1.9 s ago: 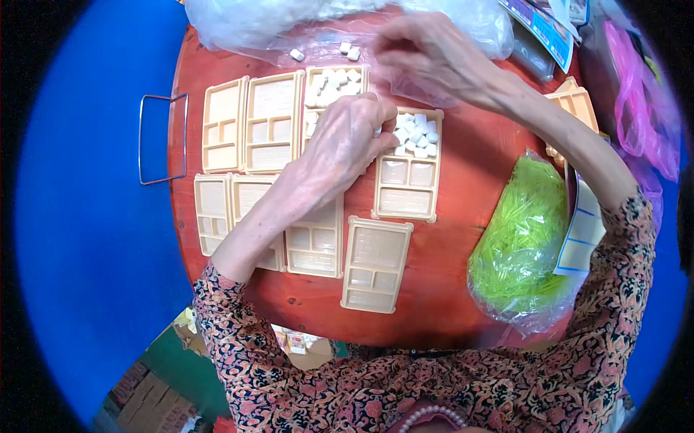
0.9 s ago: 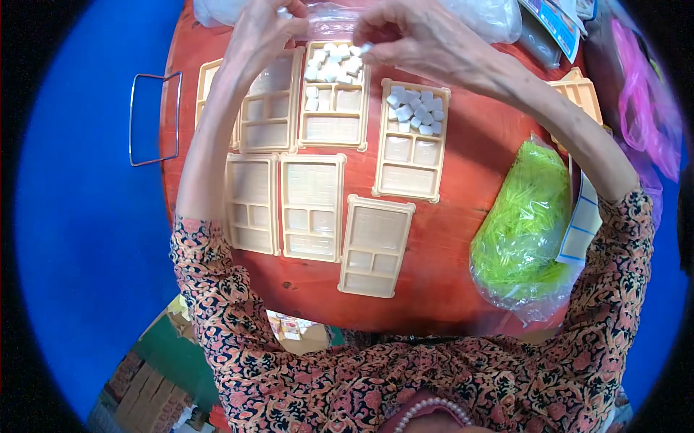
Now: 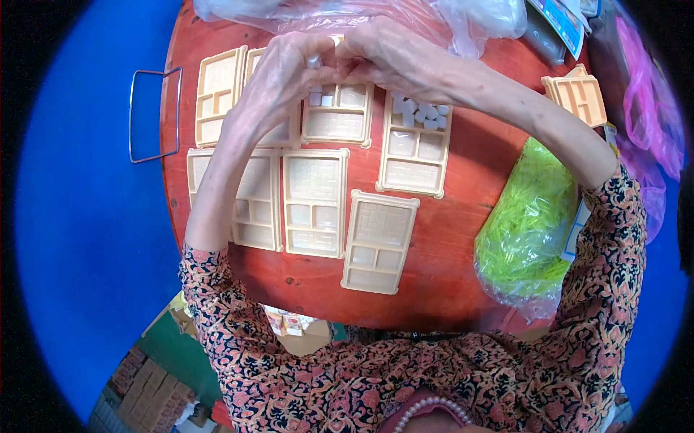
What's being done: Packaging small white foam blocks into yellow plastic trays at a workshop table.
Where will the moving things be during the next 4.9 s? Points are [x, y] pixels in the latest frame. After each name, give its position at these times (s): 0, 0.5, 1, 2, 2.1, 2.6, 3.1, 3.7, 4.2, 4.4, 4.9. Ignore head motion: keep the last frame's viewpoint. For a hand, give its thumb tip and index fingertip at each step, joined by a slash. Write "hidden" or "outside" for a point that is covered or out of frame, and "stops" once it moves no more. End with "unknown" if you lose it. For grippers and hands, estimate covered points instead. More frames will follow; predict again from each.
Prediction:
yellow plastic compartment tray: [280, 124] [280, 124] [280, 124] [280, 124] [280, 124] [280, 124] [280, 124] [280, 124] [269, 92] [277, 97] [262, 113]
handful of white foam blocks: [314, 61] [290, 43] [240, 56] [272, 60] [272, 60] [272, 60] [272, 60] [272, 60] [272, 60] [272, 60] hidden
left hand: [335, 75]/[325, 67] [325, 55]/[309, 52] [274, 46]/[266, 41] [269, 80]/[265, 68] [263, 87]/[256, 78] [262, 99]/[254, 98] [251, 91]/[247, 94] [261, 63]/[256, 58] [293, 117]/[272, 77] [301, 125]/[287, 87] [293, 140]/[281, 109]
right hand: [351, 67]/[353, 60] [341, 34]/[341, 28] [361, 39]/[358, 33] [326, 97]/[319, 93] [329, 95]/[319, 91] [279, 39]/[284, 34] outside outside outside outside [287, 76]/[258, 68]

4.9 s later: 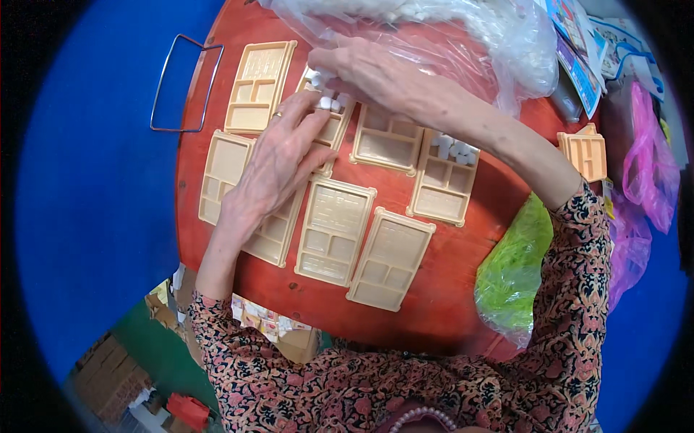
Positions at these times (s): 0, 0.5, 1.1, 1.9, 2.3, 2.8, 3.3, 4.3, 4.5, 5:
handful of white foam blocks: [327, 76] [332, 84] [331, 54] [268, 62] [277, 62] [277, 62] [277, 62] hidden hidden hidden
handful of white foam blocks: hidden hidden hidden hidden hidden hidden hidden [262, 59] [295, 10] [225, 93]
left hand: [329, 150]/[326, 115] [314, 138]/[297, 86] [314, 137]/[284, 74] [307, 154]/[289, 95] [270, 98]/[264, 64] [279, 51]/[279, 19] [258, 90]/[247, 52] [272, 90]/[244, 44] [251, 84]/[230, 47] [206, 146]/[204, 124]
right hand: [346, 86]/[315, 67] [340, 86]/[324, 75] [306, 62]/[298, 55] [249, 73]/[234, 58] outside outside outside [257, 65]/[262, 46] [261, 16]/[271, 30] [202, 98]/[208, 94]

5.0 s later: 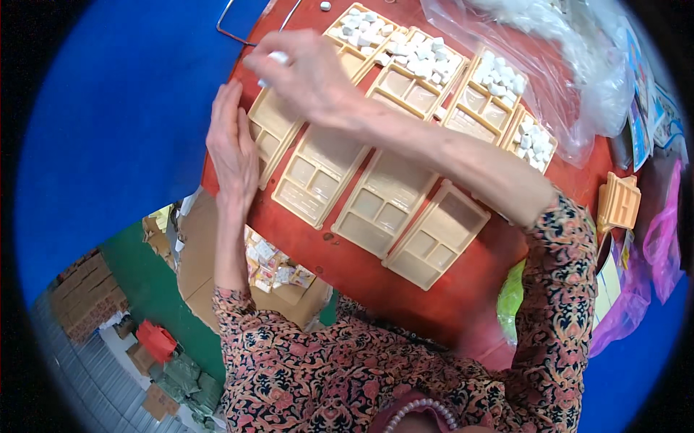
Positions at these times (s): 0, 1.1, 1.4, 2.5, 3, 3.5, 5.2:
handful of white foam blocks: [276, 63] [268, 135] stops
handful of white foam blocks: hidden hidden hidden hidden [518, 78] [313, 151] [369, 135]
small white foam block: [325, 6] [325, 6] [325, 6] [286, 4] [311, 165] hidden hidden
left hand: [240, 107]/[240, 83] [272, 137]/[243, 101] [254, 142]/[248, 110] [291, 10]/[286, 5] [312, 158]/[309, 147] [327, 199]/[284, 160] [310, 151]/[302, 130]
right hand: [248, 62]/[252, 57] outside outside outside [513, 27]/[505, 29] [311, 159]/[312, 146] [324, 125]/[338, 139]

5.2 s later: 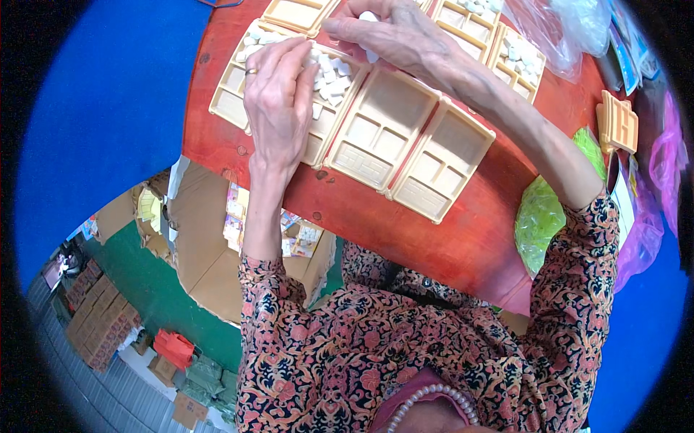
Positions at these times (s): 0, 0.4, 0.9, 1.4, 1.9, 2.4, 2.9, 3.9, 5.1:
handful of white foam blocks: [370, 35] [385, 47] [377, 97] [398, 98] stops
small white foam block: hidden hidden hidden [417, 69] [422, 64] [408, 84] hidden hidden hidden
left hand: [309, 68]/[300, 45] [300, 91]/[297, 78] [305, 124]/[301, 114] [309, 121]/[306, 114] [305, 110]/[305, 108] [387, 120]/[386, 106] [417, 188]/[428, 125] [410, 183]/[429, 119] [423, 170]/[420, 107]
right hand: [322, 20]/[338, 40] [338, 51]/[349, 53] [350, 111]/[352, 97] [429, 31]/[425, 31] [432, 68]/[438, 66] [428, 100]/[419, 86] unknown

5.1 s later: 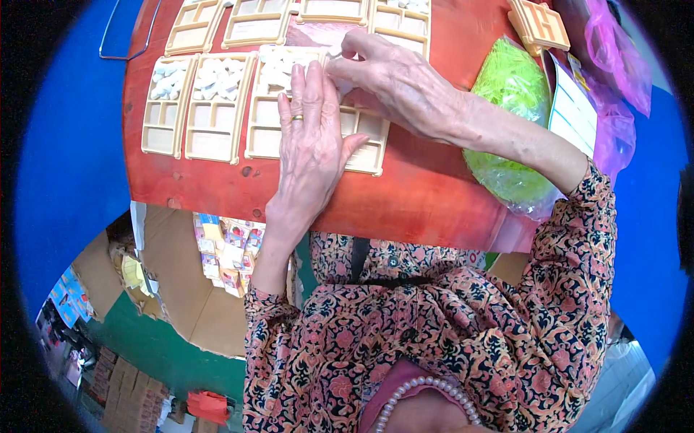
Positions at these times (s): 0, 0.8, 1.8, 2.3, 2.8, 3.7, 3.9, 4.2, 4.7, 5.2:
handful of white foam blocks: [347, 67] [382, 118] stops
left hand: [359, 140]/[329, 74] [363, 142]/[342, 73] [366, 150]/[350, 83] [327, 136]/[293, 80] [338, 144]/[309, 80] [238, 7]/outside outside [249, 9]/[249, 6] outside unknown
right hand: [351, 94]/[340, 72] [372, 67]/[372, 60] [345, 44]/[346, 38] [370, 9]/[366, 2] unknown

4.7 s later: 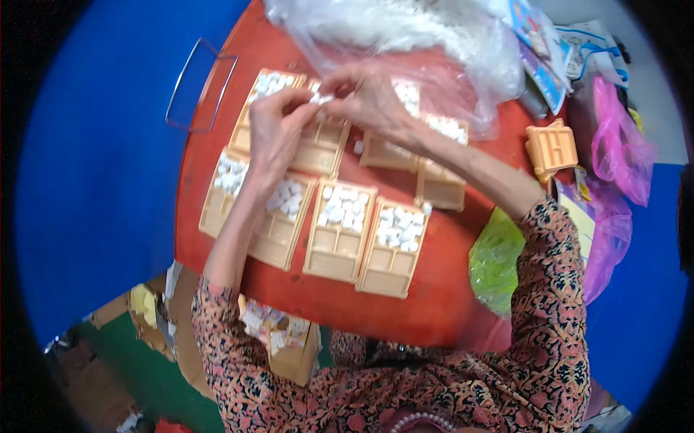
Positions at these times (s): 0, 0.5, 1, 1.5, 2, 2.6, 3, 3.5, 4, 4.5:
left hand: [314, 105]/[315, 101] outside [294, 90]/[304, 70] [295, 125]/[303, 113] [306, 110]/[305, 106] [293, 109]/[295, 97] [297, 122]/[297, 114] [308, 126]/[314, 117] [311, 120]/[309, 120] [332, 114]/[334, 107]
right hand: [326, 103]/[321, 91] outside [384, 72]/[384, 68] [368, 158]/[357, 152] [323, 121]/[316, 114] [312, 153]/[314, 146] [343, 130]/[333, 121] [413, 109]/[415, 111] [416, 108]/[417, 108] [392, 114]/[393, 110]

